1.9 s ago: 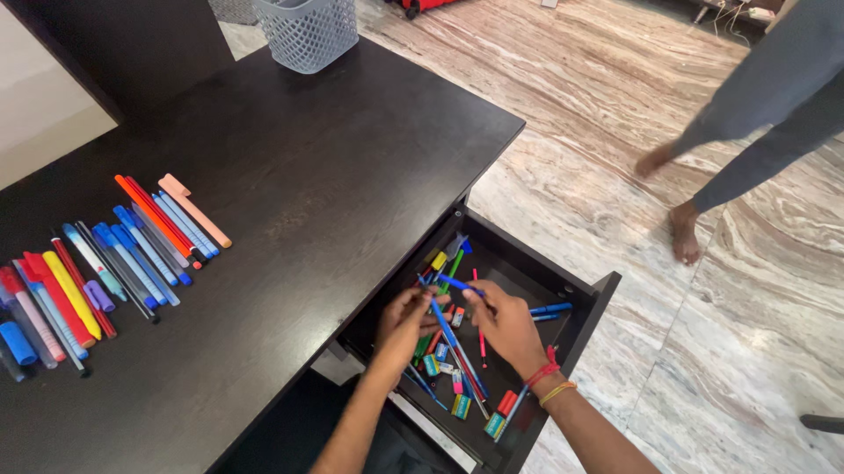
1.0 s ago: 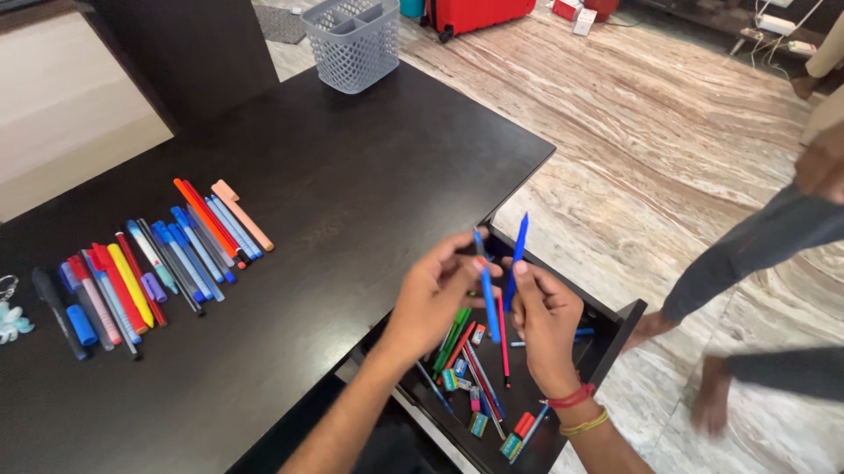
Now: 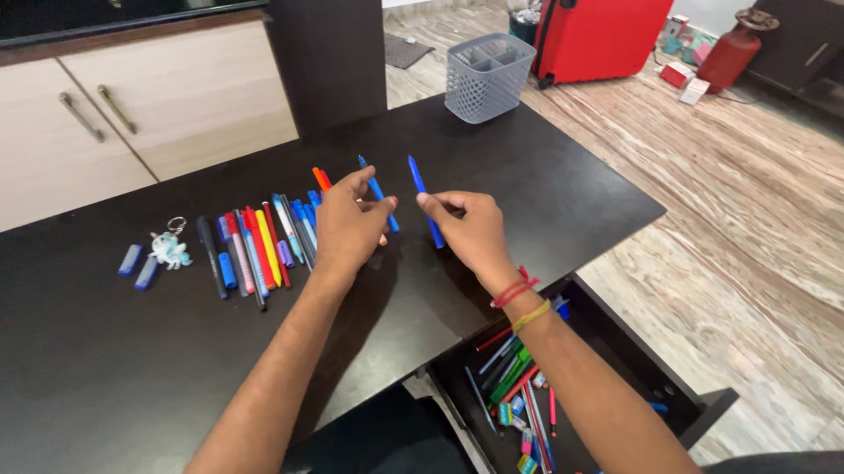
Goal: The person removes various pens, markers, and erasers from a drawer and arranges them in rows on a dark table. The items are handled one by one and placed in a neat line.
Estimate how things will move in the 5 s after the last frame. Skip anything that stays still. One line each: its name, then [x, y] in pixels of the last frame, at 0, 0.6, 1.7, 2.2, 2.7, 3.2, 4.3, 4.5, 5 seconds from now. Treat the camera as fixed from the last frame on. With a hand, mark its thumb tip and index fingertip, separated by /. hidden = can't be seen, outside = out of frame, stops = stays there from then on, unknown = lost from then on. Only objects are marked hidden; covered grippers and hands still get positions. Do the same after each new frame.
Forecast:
light blue pen: [378, 194] [327, 206] [362, 220] stops
dark blue pen: [426, 201] [362, 199] [368, 215] stops
solid green pen: hidden hidden hidden hidden hidden hidden [519, 368] [532, 368] [558, 367]
left hand: [391, 203]/[368, 172] [329, 208]/[314, 181] [348, 192]/[341, 178] [432, 211]/[429, 190] [577, 298]/[585, 276] [572, 391]/[576, 373] [527, 385]/[520, 359] [524, 380]/[522, 369] [542, 380]/[542, 370]
right hand: [422, 196]/[427, 202] [352, 199]/[361, 204] [405, 193]/[409, 187] [513, 233]/[516, 230] [616, 307]/[609, 307] [597, 368]/[597, 363] [534, 378]/[557, 358] [532, 378]/[537, 372] [548, 370]/[543, 376]

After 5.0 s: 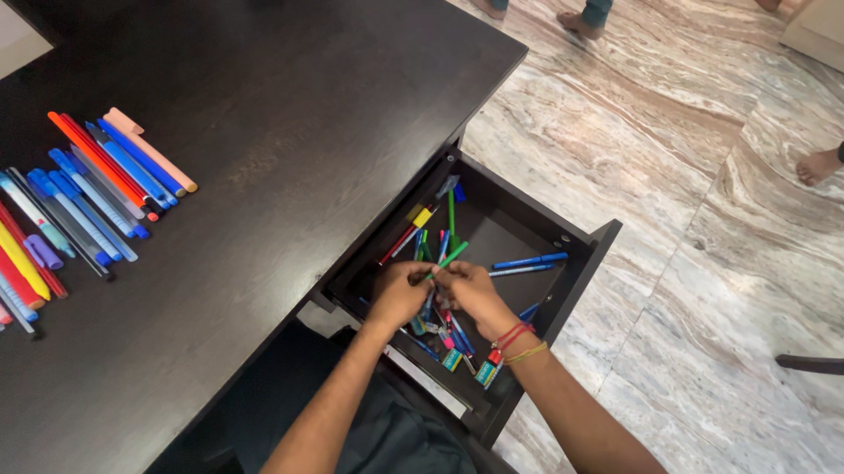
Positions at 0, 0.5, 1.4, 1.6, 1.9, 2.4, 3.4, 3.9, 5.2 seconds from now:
solid green pen: [446, 262] [469, 248] [466, 207] [443, 199] [377, 190] [231, 185] [89, 138] [112, 137] [144, 144]
white pen with blue cap: [442, 253] [461, 254] [460, 223] [449, 191] [414, 178] [282, 214] [95, 198] [105, 180] [77, 100]
left hand: [434, 280]/[434, 269] [446, 269]/[450, 255] [440, 251]/[443, 223] [415, 244]/[420, 209] [337, 222]/[346, 189] [156, 179]/[172, 144] outside/[11, 91] [76, 127]/[65, 100] [79, 61]/[71, 40]
right hand: [435, 270]/[434, 276] [463, 247]/[453, 259] [469, 199]/[460, 212] [446, 186]/[448, 210] [422, 166]/[422, 188] [318, 218]/[318, 208] [148, 193]/[166, 172] [143, 176]/[160, 165] [139, 121]/[144, 100]

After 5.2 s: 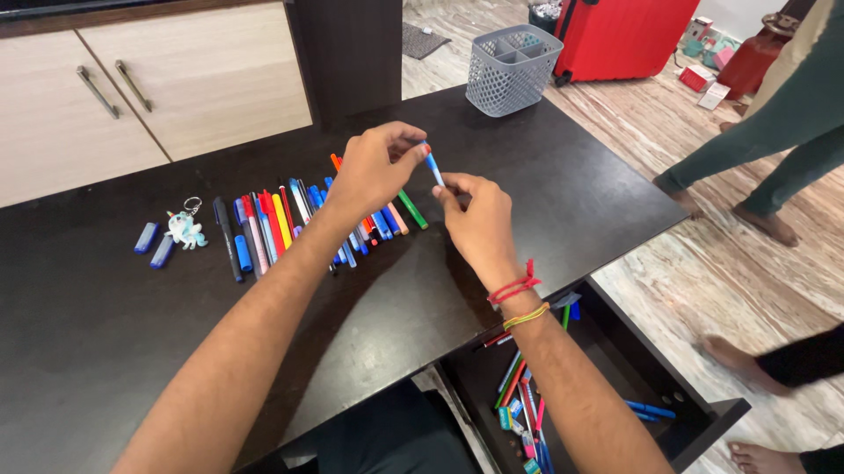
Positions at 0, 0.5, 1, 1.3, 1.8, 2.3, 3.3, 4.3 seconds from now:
white pen with blue cap: [437, 172] [425, 168] [418, 179] [417, 185] [414, 189] stops
left hand: [424, 148]/[420, 135] [403, 134]/[393, 125] [371, 154]/[393, 147] [372, 166]/[394, 155] [373, 162]/[392, 161] [378, 161]/[391, 159] [556, 224]/[564, 211] [572, 372]/[578, 348]
right hand: [437, 188]/[441, 176] [444, 207]/[452, 187] [449, 208]/[452, 196] [449, 214]/[448, 203] [444, 218]/[443, 206] [444, 216]/[444, 206] [588, 298]/[582, 286] [605, 389]/[606, 385]

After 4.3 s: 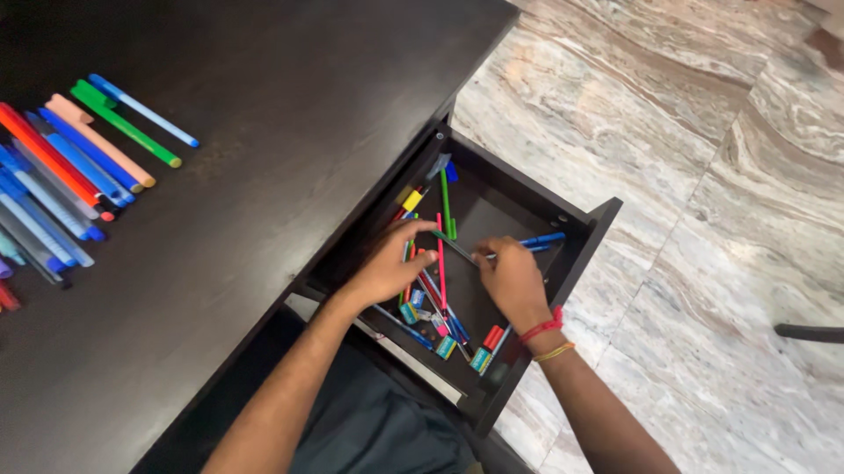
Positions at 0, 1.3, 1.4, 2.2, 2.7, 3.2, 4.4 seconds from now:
translucent pen with green cap: [458, 250] [455, 241] [457, 221] [463, 231] [466, 213] [404, 165] [147, 81]
left hand: [435, 256]/[437, 226] [447, 231]/[452, 207] [455, 236]/[464, 211] [448, 255]/[458, 243] [428, 268]/[437, 245] [381, 263]/[380, 240] [168, 160]/[153, 138]
right hand: [476, 257]/[477, 251] [461, 260]/[462, 255] [460, 254]/[461, 244] [480, 226]/[479, 206] [494, 184]/[493, 165] [407, 118]/[410, 89] [158, 98]/[156, 93]

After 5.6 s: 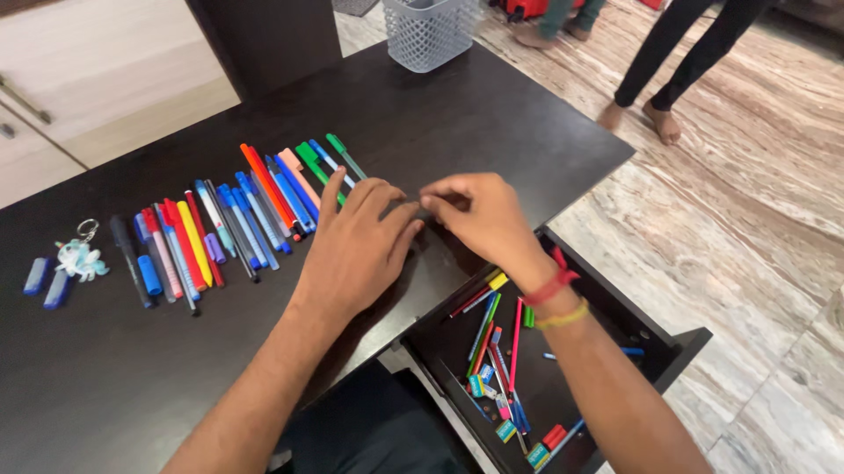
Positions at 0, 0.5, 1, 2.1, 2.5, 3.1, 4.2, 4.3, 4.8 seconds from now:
pink pencil: [516, 345] [516, 345] [516, 345] [516, 345] [524, 336] [526, 334] [541, 305] [544, 308] [560, 311]
left hand: [414, 227]/[411, 212] [491, 254]/[494, 236] [540, 349]/[544, 336] [530, 386]/[531, 362] [530, 393]/[530, 364] [534, 394]/[532, 369] [503, 374]/[533, 347] [507, 375]/[533, 353] [498, 361]/[522, 340]
right hand: [429, 201]/[427, 192] [554, 275]/[547, 267] [583, 315]/[577, 305] [550, 293]/[536, 278] [548, 298]/[533, 280] [550, 298]/[531, 283] [563, 271]/[558, 270] [567, 279]/[559, 276] [556, 316]/[550, 306]

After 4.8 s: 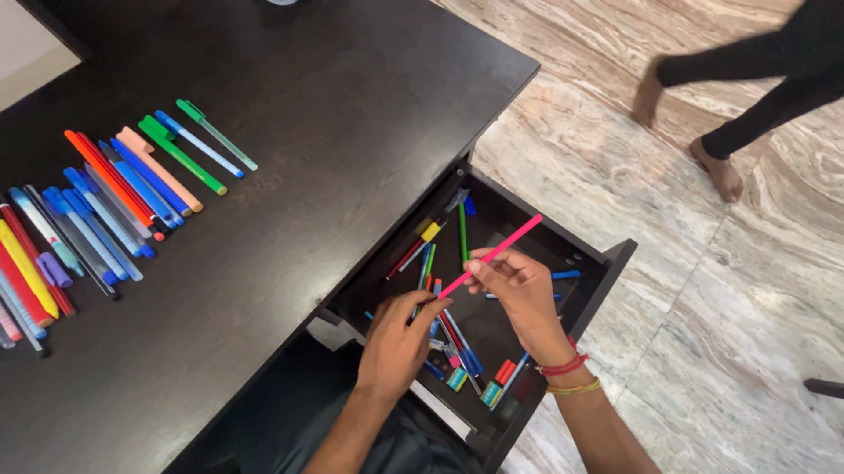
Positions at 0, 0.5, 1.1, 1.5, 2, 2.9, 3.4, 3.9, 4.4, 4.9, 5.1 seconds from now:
pink pencil: [489, 257] [435, 207] [294, 117] [192, 73] [175, 89] [201, 125] [202, 129] [194, 129] [221, 150] [175, 114] [175, 114]
left hand: [424, 325]/[444, 300] [421, 317]/[428, 293] [321, 239]/[317, 218] [136, 65]/[97, 14] [162, 51]/[111, 6] [168, 102]/[165, 83] [158, 98]/[157, 80] [148, 96]/[150, 75] [205, 98]/[202, 71] [280, 125]/[281, 101] [338, 154]/[339, 124]
right hand: [478, 267]/[472, 256] [430, 280]/[421, 264] [348, 214]/[343, 189] [258, 148]/[263, 127] [252, 161]/[248, 126] [265, 173]/[270, 162] [265, 175]/[267, 165] [261, 175]/[266, 163] [272, 159]/[270, 147] [310, 169]/[307, 155] [339, 224]/[337, 180]

